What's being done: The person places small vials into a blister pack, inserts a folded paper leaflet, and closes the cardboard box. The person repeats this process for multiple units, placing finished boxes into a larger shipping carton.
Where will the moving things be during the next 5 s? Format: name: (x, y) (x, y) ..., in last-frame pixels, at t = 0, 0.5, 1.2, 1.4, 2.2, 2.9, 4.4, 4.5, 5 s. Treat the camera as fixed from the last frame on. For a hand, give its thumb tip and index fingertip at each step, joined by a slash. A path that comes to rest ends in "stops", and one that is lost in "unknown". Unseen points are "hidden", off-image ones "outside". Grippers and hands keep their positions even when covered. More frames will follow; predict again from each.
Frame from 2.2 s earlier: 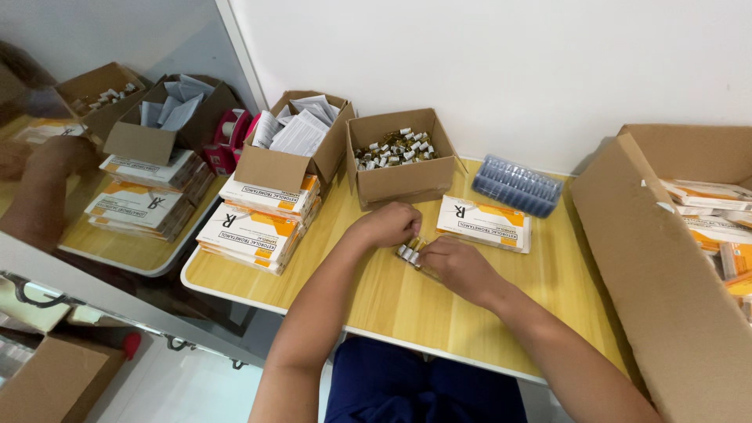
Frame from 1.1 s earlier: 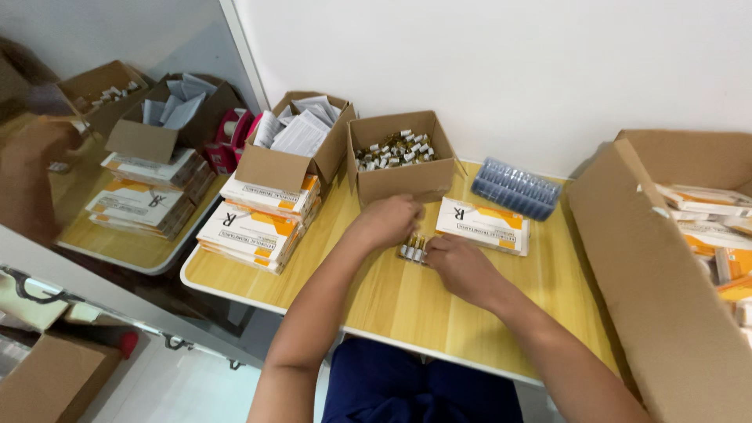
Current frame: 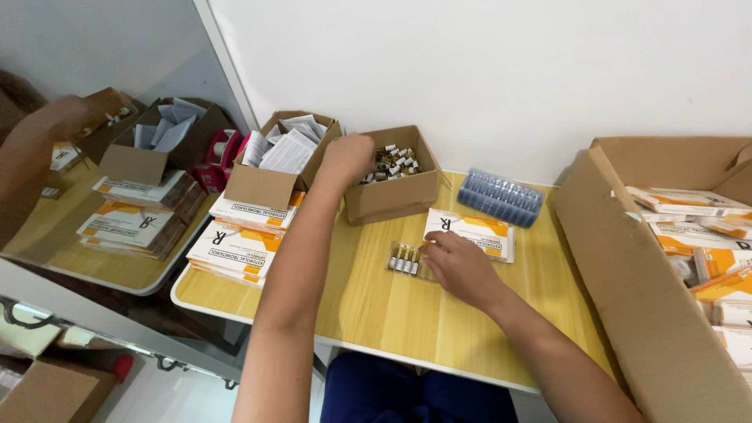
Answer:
amber vial with white label: hidden (433, 237) (416, 258) (418, 260) (420, 267) stops
amber vial with white label: hidden hidden hidden hidden hidden (386, 146) (426, 265) (426, 269) (427, 271)
left hand: (370, 162)/(368, 158) (437, 223)/(434, 226) (411, 247)/(409, 245) (416, 238)/(413, 238) (373, 173)/(381, 171) (389, 148)/(389, 144) (412, 269)/(413, 248) (413, 256)/(414, 239) (367, 147)/(369, 146)
right hand: (424, 261)/(423, 252) (436, 239)/(443, 232) (421, 267)/(422, 261) (419, 265)/(420, 261) (418, 262)/(419, 256) (429, 244)/(431, 237) (424, 271)/(425, 265) (423, 271)/(423, 262) (421, 263)/(424, 258)

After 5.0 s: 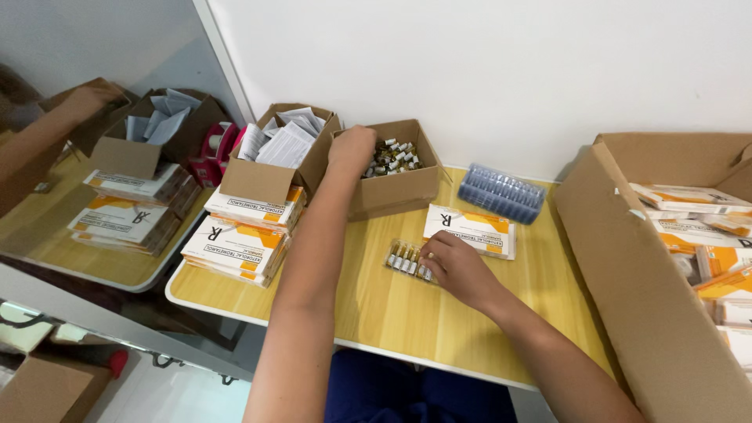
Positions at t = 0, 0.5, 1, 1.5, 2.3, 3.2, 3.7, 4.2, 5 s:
amber vial with white label: hidden (417, 171) (442, 246) (437, 275) stops
amber vial with white label: hidden hidden hidden hidden hidden (450, 217) (443, 270) (439, 277) (439, 279)
left hand: (367, 144)/(369, 144) (403, 165)/(399, 161) (418, 269)/(417, 248) (417, 268)/(416, 248) (356, 150)/(357, 152) (446, 215)/(446, 211) (431, 238)/(425, 237) (422, 261)/(418, 251) (366, 147)/(367, 148)
right hand: (422, 263)/(425, 258) (446, 232)/(451, 215) (439, 254)/(437, 233) (438, 274)/(435, 268) (429, 264)/(434, 256) (463, 219)/(459, 207) (449, 264)/(445, 260) (444, 277)/(441, 274) (428, 274)/(432, 268)

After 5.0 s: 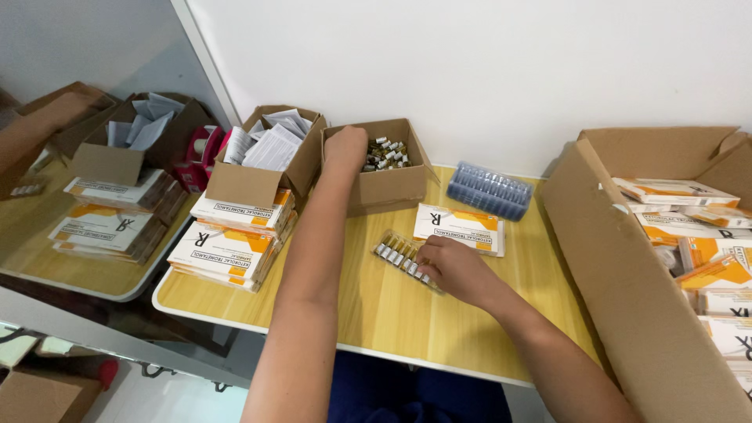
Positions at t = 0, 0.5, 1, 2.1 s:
amber vial with white label: hidden hidden (384, 129) (441, 279)
left hand: (354, 145)/(356, 147) (357, 150)/(361, 150) (389, 123)/(388, 124) (415, 258)/(407, 244)
right hand: (420, 271)/(424, 265) (421, 272)/(421, 265) (434, 236)/(436, 229) (440, 278)/(437, 275)

